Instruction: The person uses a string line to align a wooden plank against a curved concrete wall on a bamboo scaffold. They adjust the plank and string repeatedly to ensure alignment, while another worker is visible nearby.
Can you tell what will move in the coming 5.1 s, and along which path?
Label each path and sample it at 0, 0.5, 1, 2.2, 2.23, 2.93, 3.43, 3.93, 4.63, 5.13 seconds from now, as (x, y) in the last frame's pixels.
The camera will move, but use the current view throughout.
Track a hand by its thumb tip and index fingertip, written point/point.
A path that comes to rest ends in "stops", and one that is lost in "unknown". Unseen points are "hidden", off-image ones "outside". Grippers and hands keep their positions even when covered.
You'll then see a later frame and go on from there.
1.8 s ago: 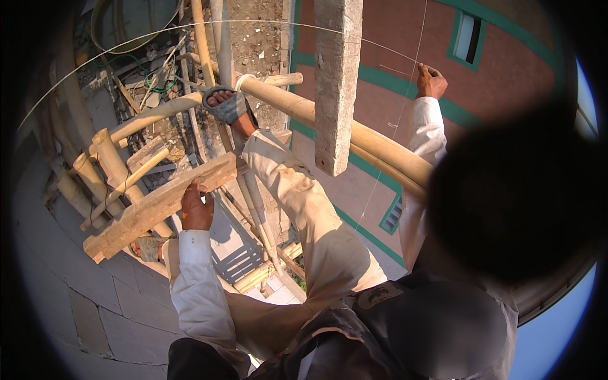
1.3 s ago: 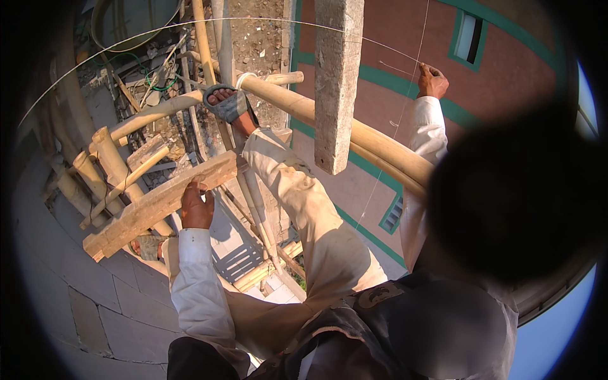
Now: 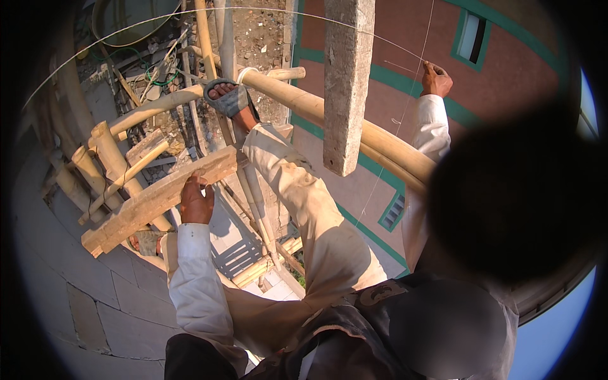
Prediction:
white string line: (220, 9) (216, 6) (215, 4) (309, 10) (308, 10) (317, 11) (329, 12) (334, 13) (340, 13) (347, 13)

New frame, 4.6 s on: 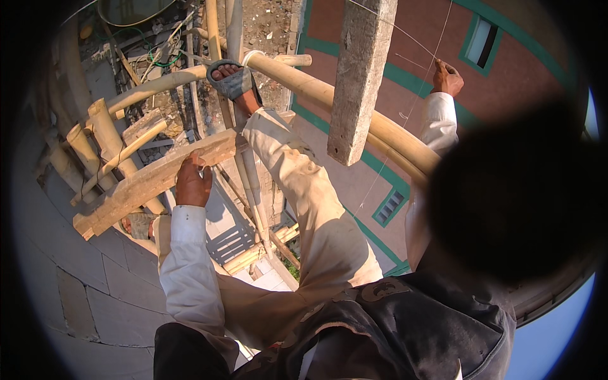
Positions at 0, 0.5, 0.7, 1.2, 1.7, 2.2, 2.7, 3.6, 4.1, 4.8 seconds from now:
long grey wooden plank: (364, 52) (364, 52) (364, 52) (364, 52) (364, 52) (364, 52) (364, 52) (338, 28) (325, 1) (312, 22)
white string line: (355, 3) (362, 4) (358, 4) (355, 5) (46, 97) (86, 60) (196, 3) (203, 3) outside outside
left hand: (206, 168)/(198, 151) (207, 168)/(198, 151) (207, 169)/(198, 151) (207, 169)/(199, 150) (218, 166)/(209, 148) (209, 166)/(200, 152) (313, 138)/(300, 113) (343, 139)/(332, 120) (345, 139)/(333, 120) (340, 138)/(323, 115)
right hand: (437, 59)/(440, 63) (439, 60)/(442, 64) (437, 59)/(440, 63) (439, 62)/(442, 67) (438, 64)/(438, 68) (425, 58)/(426, 62) (427, 60)/(427, 63) (419, 65)/(413, 64) (418, 83)/(419, 80) (389, 87)/(379, 78)

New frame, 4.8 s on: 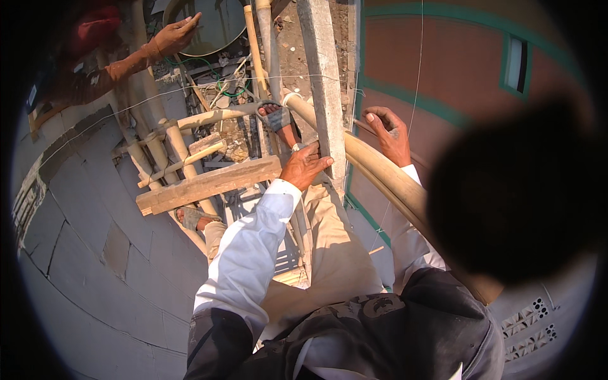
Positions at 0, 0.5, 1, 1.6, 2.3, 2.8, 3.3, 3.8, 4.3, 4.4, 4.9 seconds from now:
long grey wooden plank: (323, 71) (332, 74) (332, 78) (333, 78) (342, 78) (343, 61) (352, 43) (347, 59) (336, 49) (341, 51) (353, 43)
left hand: (333, 160)/(328, 144) (336, 161)/(330, 147) (327, 172)/(322, 174) (342, 169)/(339, 175) (305, 180)/(304, 189) (342, 166)/(329, 145) (347, 167)/(333, 148) (343, 167)/(334, 151) (342, 168)/(328, 154) (345, 172)/(327, 157) (345, 173)/(322, 154)
right hand: (369, 117)/(369, 111) (336, 127)/(332, 109) (337, 127)/(332, 109) (335, 129)/(334, 105) (341, 128)/(340, 105) (339, 128)/(335, 108) (382, 126)/(380, 117) (332, 176)/(361, 159) (325, 162)/(360, 156) (326, 162)/(364, 156) (331, 156)/(354, 151)

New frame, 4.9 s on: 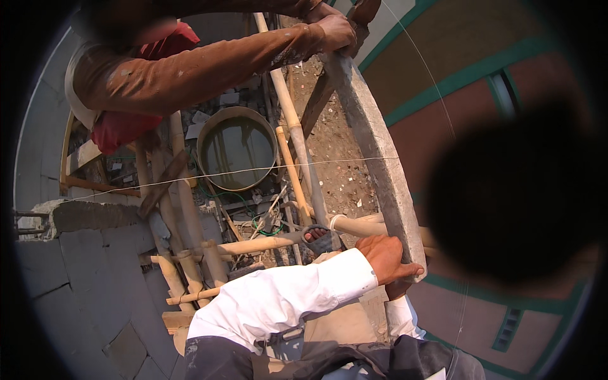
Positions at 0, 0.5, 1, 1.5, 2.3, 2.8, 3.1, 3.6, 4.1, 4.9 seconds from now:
long grey wooden plank: (378, 147) (379, 144) (395, 163) hidden hidden (403, 162) (393, 171) (391, 170) (389, 188) (397, 198)
left hand: (419, 271)/(386, 262) (411, 270)/(379, 261) (312, 242)/(304, 221) (180, 211)/(182, 202) (153, 222)/(149, 216) (138, 204)/(136, 202) (144, 204)/(145, 203) (153, 207)/(153, 206) (321, 234)/(319, 227) (422, 256)/(430, 250)
right hand: (394, 263)/(414, 253) (387, 263)/(397, 256) (399, 230)/(412, 225) (416, 233)/(420, 213) (426, 225)/(430, 212) (406, 225)/(415, 220) (396, 237)/(406, 231) (390, 235)/(406, 228) (389, 237)/(403, 228) (383, 241)/(422, 227)

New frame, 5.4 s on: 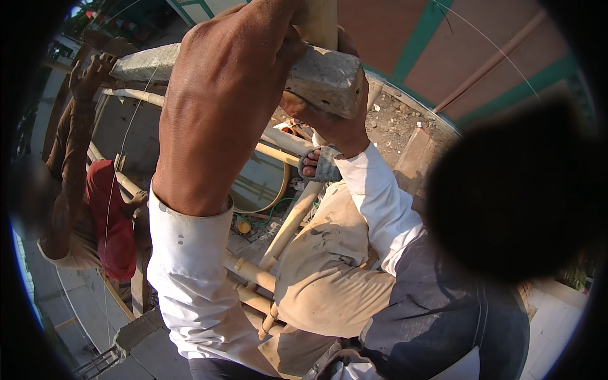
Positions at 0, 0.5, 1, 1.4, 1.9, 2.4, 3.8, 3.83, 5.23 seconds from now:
long grey wooden plank: (166, 62) (164, 63) (163, 62) (159, 62) (174, 57) (149, 63) (144, 69) (143, 70) (164, 71)
left hand: (311, 39)/(311, 8) (279, 38)/(267, 0) (291, 47)/(295, 24) (295, 47)/(288, 19) (304, 46)/(302, 11) (298, 43)/(277, 16) (294, 33)/(267, 17) (297, 35)/(269, 19) (288, 49)/(281, 31)
right hand: (285, 110)/(330, 28) (278, 107)/(317, 29) (277, 108)/(321, 29) (279, 104)/(323, 26) (278, 106)/(328, 25) (273, 102)/(314, 27) (270, 104)/(310, 30) (271, 105)/(310, 31) (276, 111)/(315, 34)

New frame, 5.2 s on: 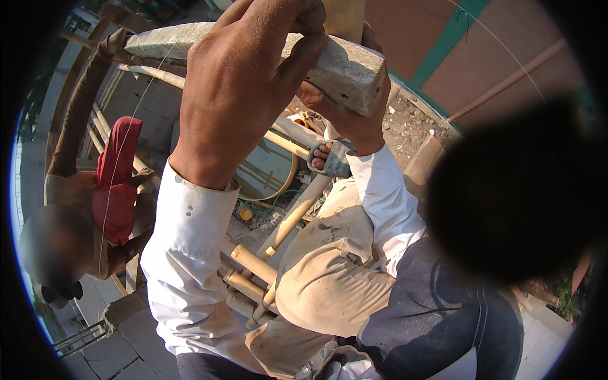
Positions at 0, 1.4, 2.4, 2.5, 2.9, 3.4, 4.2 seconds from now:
long grey wooden plank: (190, 42) (235, 41) (243, 36) (256, 25) (216, 37) (219, 43) (249, 166)
small white chalk piece: hidden (221, 134) (309, 91) (320, 87) (363, 73) (127, 201) (178, 188)
left hand: (319, 33)/(314, 14) (206, 138)/(194, 105) (262, 197)/(255, 140) (293, 160)/(276, 82) (326, 60)/(343, 24) (123, 213)/(123, 176) (182, 201)/(185, 173)
right hand: (298, 96)/(345, 25) (300, 91)/(347, 31) (317, 65)/(337, 41) (324, 66)/(335, 49) (332, 66)/(345, 46) (322, 64)/(352, 32) (341, 127)/(343, 127)

